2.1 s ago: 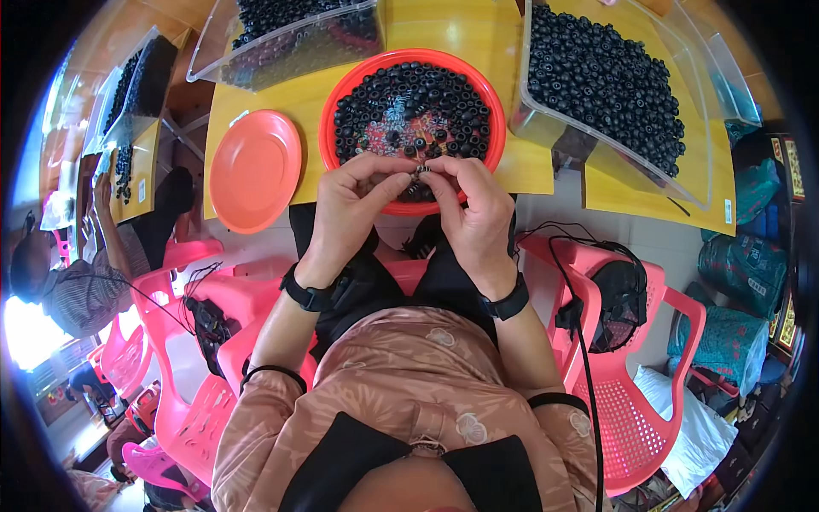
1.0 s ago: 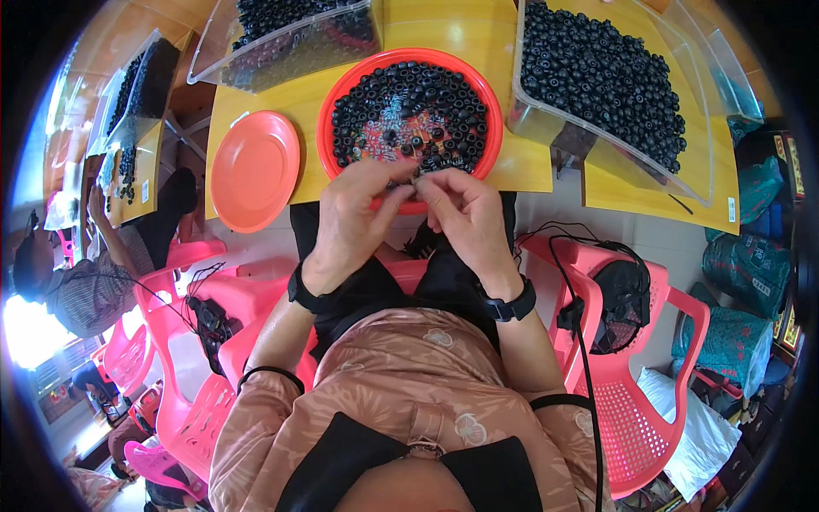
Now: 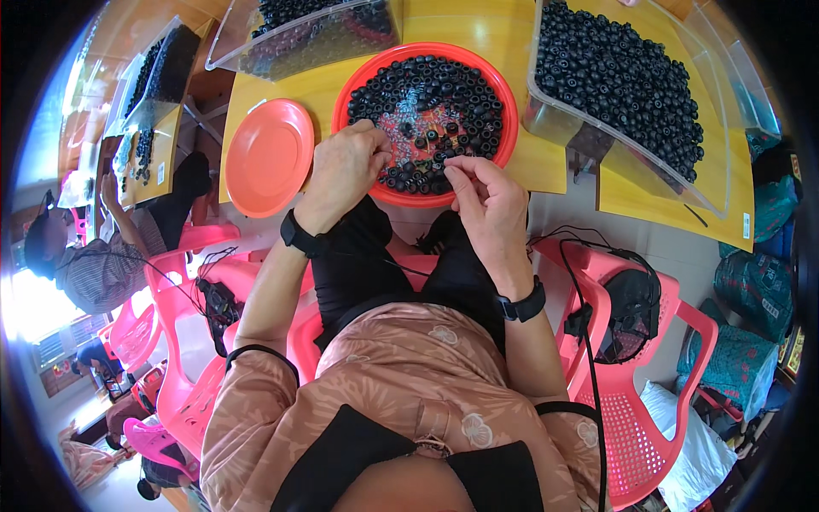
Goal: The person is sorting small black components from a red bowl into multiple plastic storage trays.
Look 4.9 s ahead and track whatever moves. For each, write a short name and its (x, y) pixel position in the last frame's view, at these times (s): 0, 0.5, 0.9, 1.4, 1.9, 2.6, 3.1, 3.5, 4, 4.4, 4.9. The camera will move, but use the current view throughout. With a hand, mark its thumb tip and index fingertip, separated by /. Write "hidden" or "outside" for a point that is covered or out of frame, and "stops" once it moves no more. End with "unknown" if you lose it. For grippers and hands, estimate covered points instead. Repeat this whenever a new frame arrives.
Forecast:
left hand: (388, 169)/(384, 159) (382, 152)/(381, 142) (382, 158)/(380, 147) (396, 171)/(397, 155) (380, 155)/(378, 145) (386, 169)/(387, 157) (438, 191)/(447, 163) (436, 187)/(446, 171) (431, 189)/(439, 176) (431, 188)/(437, 176) (435, 175)/(425, 177)
right hand: (455, 181)/(452, 173) (453, 182)/(451, 175) (453, 183)/(450, 175) (453, 184)/(449, 176) (450, 185)/(449, 177) (452, 184)/(449, 176) (454, 184)/(437, 186) (456, 181)/(442, 188) (452, 185)/(438, 187) (452, 182)/(441, 180) (446, 185)/(438, 179)

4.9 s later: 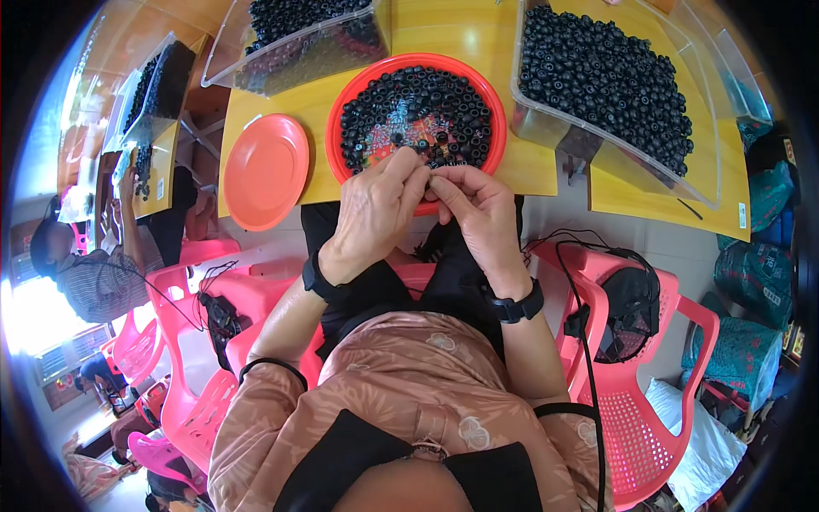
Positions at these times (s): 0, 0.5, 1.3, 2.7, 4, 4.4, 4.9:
small black and metal component: (429, 178) (430, 171) (429, 172) (450, 161) (448, 166) stops
left hand: (425, 184)/(416, 186) (413, 174)/(415, 182) (419, 187)/(423, 178) (385, 168)/(389, 159) (360, 184)/(362, 176) (361, 161)/(364, 147) (380, 162)/(385, 145)
right hand: (436, 193)/(428, 187) (440, 191)/(434, 182) (440, 190)/(429, 186) (458, 180)/(454, 166) (458, 179)/(453, 169) stops

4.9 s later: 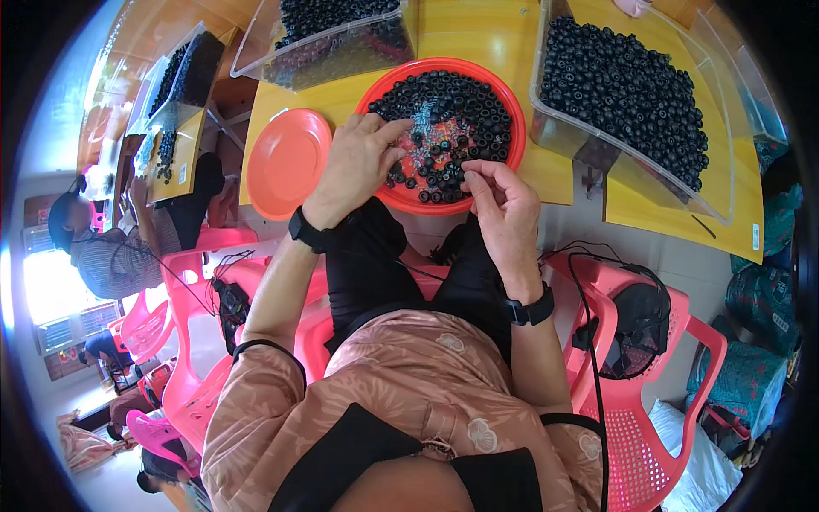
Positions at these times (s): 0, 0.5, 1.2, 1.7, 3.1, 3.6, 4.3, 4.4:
small black and metal component: (463, 170) (459, 171) (459, 173) (457, 174) (434, 164) (446, 163) (460, 157) (460, 160)
left hand: (402, 161)/(407, 144) (412, 148)/(418, 140) (420, 151)/(424, 144) (418, 155)/(414, 144) (429, 189)/(426, 177) (436, 176)/(435, 171) (437, 168)/(427, 174) (444, 172)/(438, 169)
right hand: (472, 184)/(468, 175) (469, 186)/(464, 177) (468, 187)/(464, 179) (466, 188)/(461, 179) (449, 178)/(434, 183) (460, 179)/(448, 171) (470, 173)/(463, 161) (470, 175)/(461, 163)

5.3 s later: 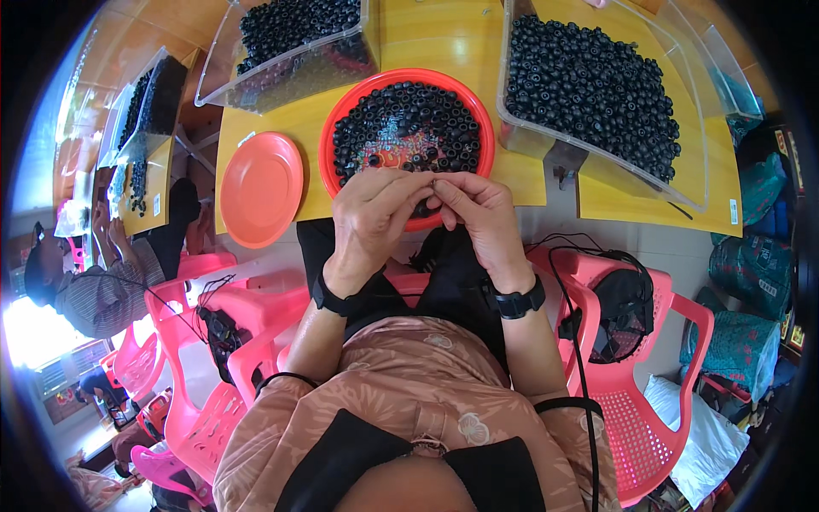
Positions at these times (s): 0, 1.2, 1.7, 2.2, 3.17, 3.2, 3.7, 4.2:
left hand: (423, 202)/(427, 184) (418, 203)/(420, 193) (412, 198)/(412, 187) (418, 196)/(418, 186) (383, 180)/(381, 182) (381, 179)/(379, 181) (374, 165)/(388, 147) (364, 163)/(376, 144)

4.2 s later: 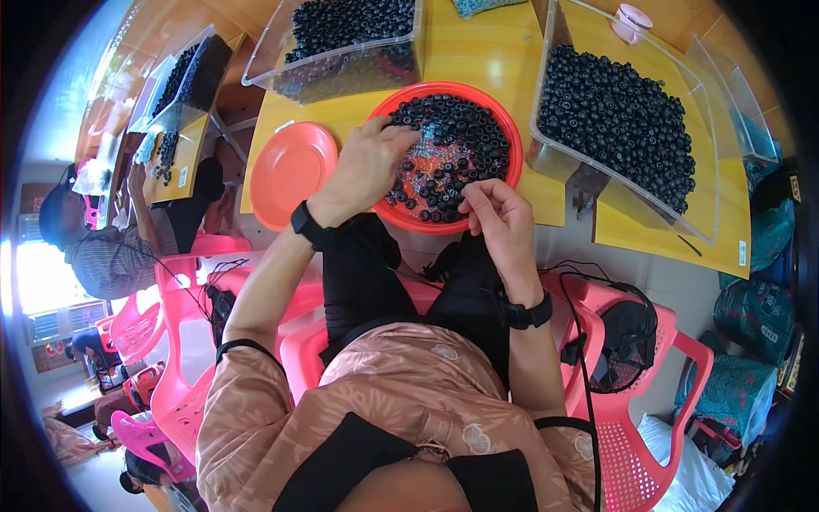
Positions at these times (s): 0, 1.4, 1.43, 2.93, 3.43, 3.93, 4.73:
left hand: (401, 164)/(415, 148) (425, 146)/(427, 133) (427, 146)/(428, 133) (418, 143)/(426, 137) (410, 138)/(413, 133) (414, 142)/(418, 137) (366, 272)/(362, 279)

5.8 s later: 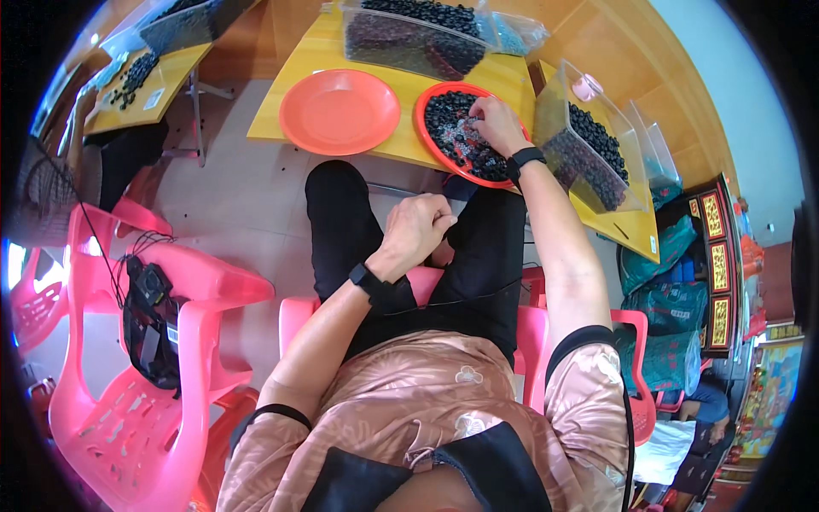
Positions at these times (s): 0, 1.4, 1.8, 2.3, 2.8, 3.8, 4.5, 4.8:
small black and metal component: hidden hidden (439, 169) (445, 173) (444, 176) (445, 176) (451, 182) (445, 179)
left hand: (453, 228)/(444, 226) (438, 185)/(447, 185) (435, 181)/(443, 182) (441, 192)/(442, 181) (440, 194)/(443, 183) (442, 194)/(442, 189) (448, 200)/(448, 192) (443, 195)/(442, 188)
right hand: (478, 134)/(477, 129) (459, 156)/(461, 152) (451, 184)/(450, 173) (456, 186)/(447, 193) (452, 192)/(443, 191) (458, 191)/(449, 197) (461, 198)/(447, 201) (454, 200)/(448, 194)

